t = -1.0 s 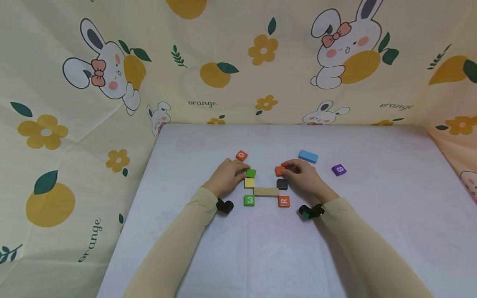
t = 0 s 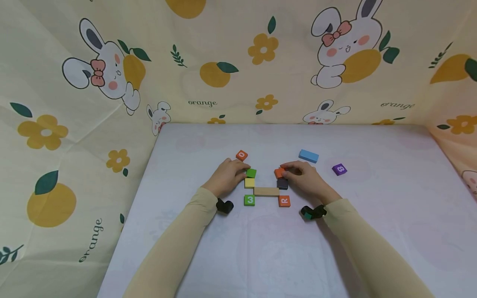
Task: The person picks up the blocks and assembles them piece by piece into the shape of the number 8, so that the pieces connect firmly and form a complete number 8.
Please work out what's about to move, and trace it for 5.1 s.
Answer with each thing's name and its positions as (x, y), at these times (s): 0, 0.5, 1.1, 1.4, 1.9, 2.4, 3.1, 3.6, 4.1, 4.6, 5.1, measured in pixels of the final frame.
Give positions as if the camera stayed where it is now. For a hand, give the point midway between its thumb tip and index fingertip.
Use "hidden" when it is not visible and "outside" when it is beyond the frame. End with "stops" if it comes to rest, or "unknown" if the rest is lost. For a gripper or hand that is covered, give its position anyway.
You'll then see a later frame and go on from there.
light blue rectangular block: hidden hidden hidden hidden hidden (230, 173) (225, 172) (225, 172) (225, 172) (226, 172) (242, 162)
left hand: (253, 172) (253, 172) (253, 172) (253, 172) (253, 172) (243, 170) (225, 171) (225, 170) (225, 170) (226, 171) (241, 163)

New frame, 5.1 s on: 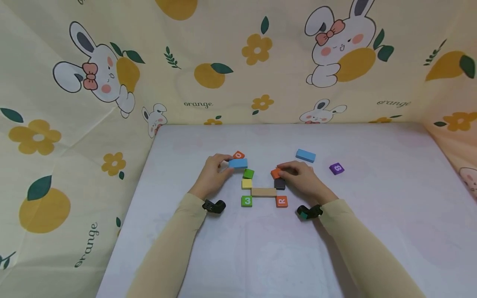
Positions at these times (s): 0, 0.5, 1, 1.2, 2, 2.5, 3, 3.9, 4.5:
light blue rectangular block: (238, 163) (262, 159) (261, 163) stops
left hand: (238, 164) (262, 159) (262, 162) (262, 161) (262, 163) (263, 164) (264, 164) (244, 155) (243, 157)

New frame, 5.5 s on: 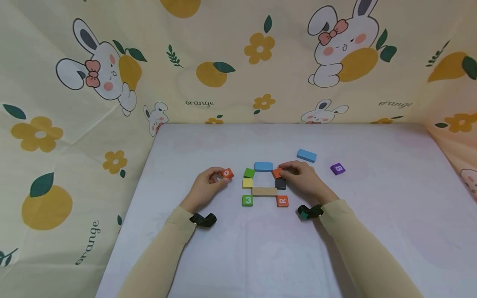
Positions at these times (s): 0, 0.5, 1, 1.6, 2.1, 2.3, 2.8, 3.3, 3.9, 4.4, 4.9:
orange block marked 0: (227, 173) (237, 204) (245, 215) (249, 213) stops
left hand: (233, 176) (241, 206) (247, 216) stops
right hand: (283, 170) (283, 170) (283, 170) (283, 171) (283, 171) (283, 171) (288, 168) (333, 160) (344, 168) stops

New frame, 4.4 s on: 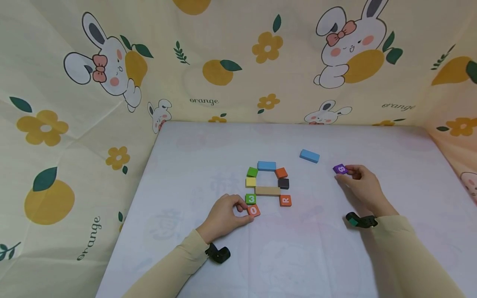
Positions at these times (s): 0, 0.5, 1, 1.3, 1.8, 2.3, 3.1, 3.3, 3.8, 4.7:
purple block marked 8: (341, 169) (341, 169) (337, 171) (315, 177) (288, 204) (286, 214) stops
right hand: (346, 171) (346, 171) (342, 172) (321, 180) (294, 206) (292, 216) (293, 217) (292, 216) (293, 216) (321, 159)

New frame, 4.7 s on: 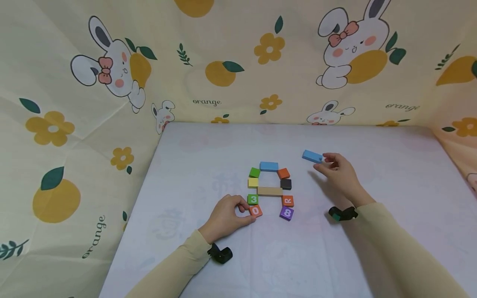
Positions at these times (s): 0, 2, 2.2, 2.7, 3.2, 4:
light blue rectangular block: (312, 156) (312, 158) (313, 161) (300, 175) (277, 206) (271, 220)
right hand: (323, 160) (322, 162) (322, 165) (310, 180) (287, 211) (281, 224)

